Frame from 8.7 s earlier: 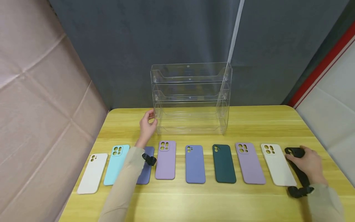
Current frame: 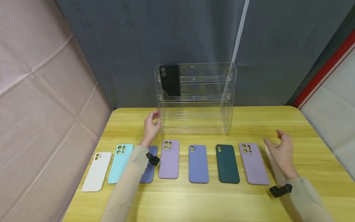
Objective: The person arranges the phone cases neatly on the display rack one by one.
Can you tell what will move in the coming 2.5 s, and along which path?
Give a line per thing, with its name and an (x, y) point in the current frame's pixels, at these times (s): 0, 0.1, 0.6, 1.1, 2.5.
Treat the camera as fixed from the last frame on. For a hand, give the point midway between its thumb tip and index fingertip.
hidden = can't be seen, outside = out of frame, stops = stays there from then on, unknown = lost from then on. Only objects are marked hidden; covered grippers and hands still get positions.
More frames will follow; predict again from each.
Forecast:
cream phone case with large camera cutouts: (277, 166) (277, 166) (277, 166) (279, 165) (268, 133)
right hand: (273, 136) (276, 138) (280, 149) (278, 150) (266, 116)

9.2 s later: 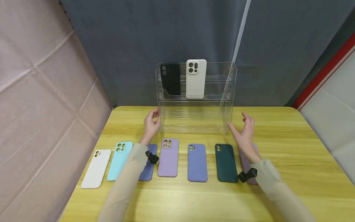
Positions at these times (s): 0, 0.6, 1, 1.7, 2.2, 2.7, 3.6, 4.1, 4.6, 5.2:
lilac phone case: (250, 164) (250, 164) (250, 164) (251, 163) (252, 163) (251, 158) (243, 144) (238, 133) (234, 121) (229, 100)
right hand: (237, 119) (247, 135) (249, 143) (248, 145) (247, 145) (248, 139) (240, 125) (236, 114) (232, 101) (228, 79)

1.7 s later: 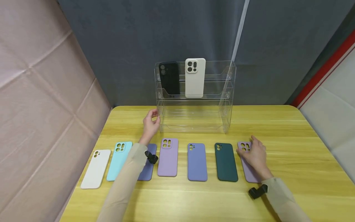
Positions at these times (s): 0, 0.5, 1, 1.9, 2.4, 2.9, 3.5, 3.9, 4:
lilac phone case: (251, 162) (251, 162) (250, 157) (242, 143) (238, 132) (234, 120) (228, 100) (223, 83) (222, 79)
right hand: (248, 144) (247, 144) (247, 138) (240, 124) (235, 113) (232, 100) (227, 78) (226, 62) (225, 59)

